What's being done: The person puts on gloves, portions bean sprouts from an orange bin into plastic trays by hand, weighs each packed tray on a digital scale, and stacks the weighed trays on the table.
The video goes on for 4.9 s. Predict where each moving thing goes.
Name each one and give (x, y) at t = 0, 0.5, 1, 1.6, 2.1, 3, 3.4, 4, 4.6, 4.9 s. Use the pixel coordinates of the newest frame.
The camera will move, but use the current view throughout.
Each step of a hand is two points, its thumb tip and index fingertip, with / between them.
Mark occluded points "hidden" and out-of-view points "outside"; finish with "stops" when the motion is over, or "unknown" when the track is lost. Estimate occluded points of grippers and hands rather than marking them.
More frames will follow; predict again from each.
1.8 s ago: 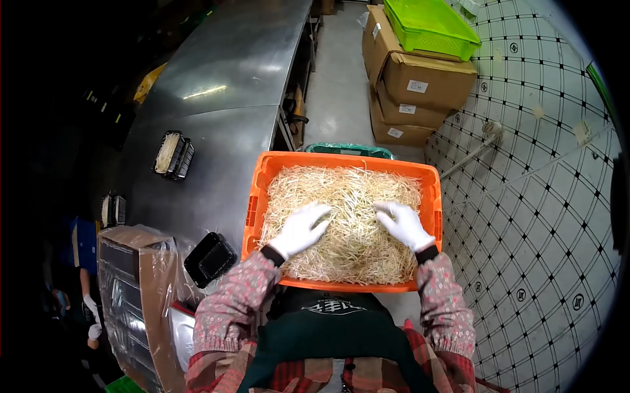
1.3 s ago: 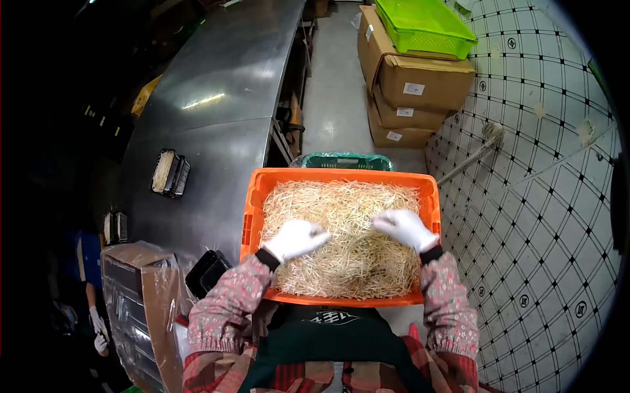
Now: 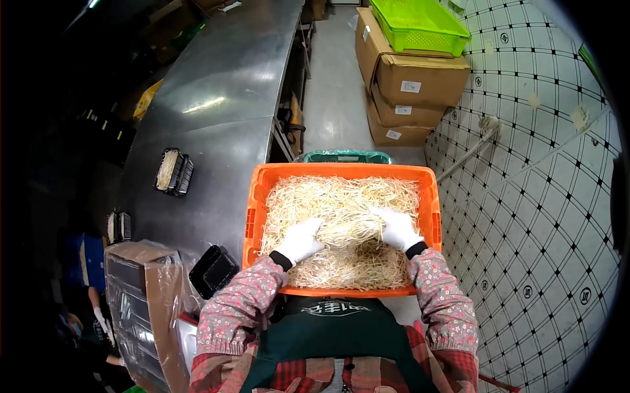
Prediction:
black plastic tray: (213, 272) (213, 272) (213, 272) (213, 272) (213, 272) (213, 272) (213, 272) (213, 272) (216, 278) (190, 282)
bunch of bean sprouts: (348, 226) (354, 225) (372, 227) (349, 235) (349, 235) (327, 255) (340, 220) (330, 245) (336, 229) (273, 248)
left hand: (321, 243)/(323, 222) (345, 265)/(354, 229) (347, 236)/(347, 217) (326, 245)/(321, 211) (306, 241)/(301, 222) (298, 270)/(301, 250) (290, 259)/(298, 249) (188, 281)/(173, 286) (200, 292)/(200, 292) (194, 285)/(170, 287)
right hand: (379, 229)/(373, 207) (364, 245)/(362, 201) (390, 228)/(390, 215) (377, 217)/(377, 197) (377, 236)/(385, 239) (339, 284)/(336, 233) (351, 238)/(360, 189) (345, 255)/(342, 215) (349, 245)/(343, 200) (293, 256)/(273, 219)

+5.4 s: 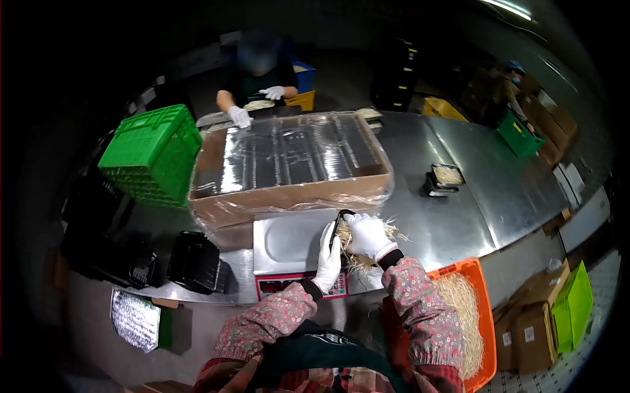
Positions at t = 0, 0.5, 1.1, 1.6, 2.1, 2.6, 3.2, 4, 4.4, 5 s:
black plastic tray: (352, 239) (317, 231) (322, 225) stops
bunch of bean sprouts: (362, 241) (322, 232) (324, 226) (320, 225) (324, 224) (328, 223) (323, 222) (329, 224) (329, 220) (321, 226)
left hand: (338, 238)/(335, 225) (309, 228)/(307, 212) (312, 227)/(308, 213) (273, 227)/(266, 211) (313, 225)/(300, 209) (328, 232)/(319, 210) (306, 223)/(310, 212) (334, 234)/(330, 209) (329, 235)/(319, 204) (330, 235)/(323, 211)
right hand: (352, 240)/(349, 218) (309, 244)/(308, 222) (346, 234)/(344, 222) (380, 219)/(384, 217) (313, 239)/(309, 199) (347, 224)/(351, 221) (336, 233)/(338, 214) (347, 222)/(347, 220) (353, 195)/(353, 193) (322, 219)/(323, 218)

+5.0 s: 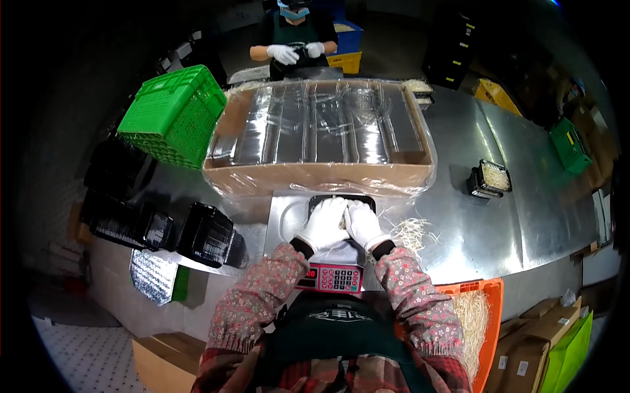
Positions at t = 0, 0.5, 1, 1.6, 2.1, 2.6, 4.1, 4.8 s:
bunch of bean sprouts: (343, 218) (344, 212) (339, 218) (347, 215) (336, 217) (336, 217) (336, 217) (326, 222)
left hand: (351, 230)/(347, 201) (345, 229)/(339, 193) (335, 210)/(332, 192) (341, 211)/(341, 200) (285, 200)/(284, 187) (251, 195)/(283, 190) (309, 231)/(308, 232) (341, 234)/(355, 241)
right hand: (345, 208)/(348, 207) (320, 273)/(316, 260) (345, 202)/(346, 190) (361, 183)/(365, 170) (408, 151)/(406, 148) (376, 203)/(366, 192) (366, 228)/(372, 228) (312, 203)/(318, 188)

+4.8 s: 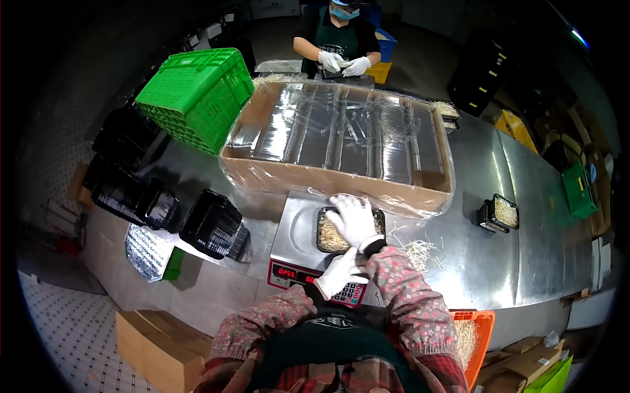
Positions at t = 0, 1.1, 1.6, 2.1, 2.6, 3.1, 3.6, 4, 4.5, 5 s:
black plastic tray: (350, 231) (515, 207) stops
black plastic tray: hidden hidden hidden (210, 225) (197, 202) (418, 254) (415, 250) stops
bunch of bean sprouts: (341, 233) (515, 205) stops
left hand: (353, 247)/(365, 256) (343, 237)/(347, 234) (351, 223)/(339, 201) (316, 238)/(303, 218) (208, 219)/(203, 223) (404, 267)/(409, 265) (426, 384)/(451, 376) (434, 390)/(453, 377) (433, 390)/(451, 378) (448, 379)/(466, 367)
right hand: (331, 212)/(339, 198) (514, 217)/(516, 220) (517, 228)/(510, 230) (474, 263)/(471, 258) (436, 253)/(433, 247) outside outside outside/(455, 390) (435, 388)/(455, 386) (443, 387)/(462, 383)

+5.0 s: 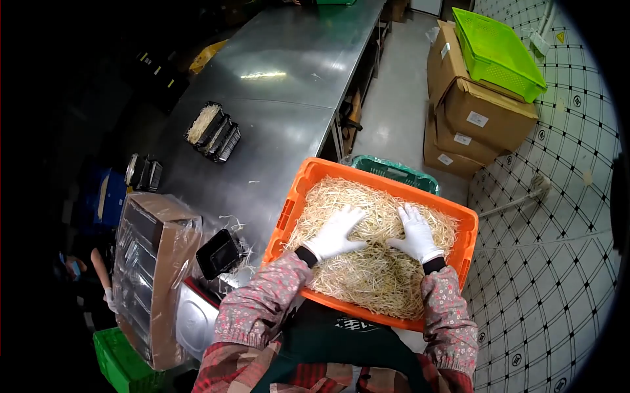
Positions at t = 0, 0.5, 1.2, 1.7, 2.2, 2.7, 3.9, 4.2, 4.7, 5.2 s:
left hand: (364, 246)/(362, 212) (329, 243)/(325, 214) (320, 262)/(328, 224) (346, 237)/(355, 205) (359, 316)/(371, 298) (388, 243)/(379, 218) (389, 277)/(415, 232) (396, 262)/(400, 241) (393, 274)/(411, 251) (402, 263)/(410, 236)
right hand: (386, 243)/(398, 209) (336, 248)/(354, 220) (346, 266)/(349, 236) (383, 239)/(383, 205) (396, 324)/(403, 300) (397, 238)/(407, 214) (409, 285)/(433, 239) (422, 271)/(429, 248) (419, 262)/(431, 228) (425, 265)/(432, 240)

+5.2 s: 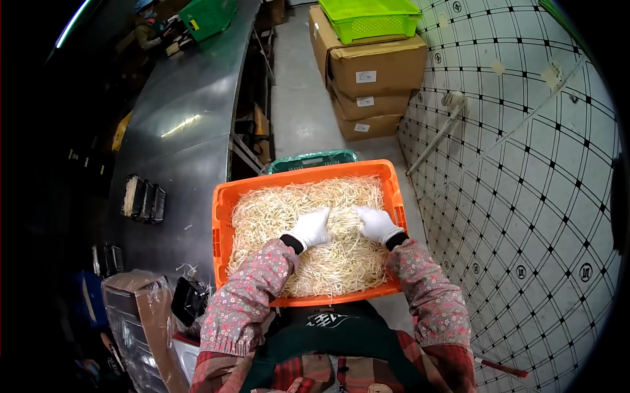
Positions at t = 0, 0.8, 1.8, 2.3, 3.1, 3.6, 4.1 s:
black plastic tray: (189, 302) (189, 302) (189, 302) (191, 297) (176, 314) (179, 359) (184, 369)
bunch of bean sprouts: (344, 222) (327, 240) (310, 249) (319, 237) (239, 281) (172, 360) (179, 377)
left hand: (331, 239)/(328, 211) (299, 241)/(302, 229) (161, 306)/(152, 308) (187, 313)/(188, 319) (165, 331)/(154, 331) (177, 372)/(170, 369) (184, 378)/(173, 375)
right hand: (358, 231)/(353, 205) (323, 221)/(332, 191) (311, 271)/(320, 222) (331, 250)/(328, 207) (255, 285)/(232, 252) (176, 366)/(165, 362) (190, 377)/(172, 373)

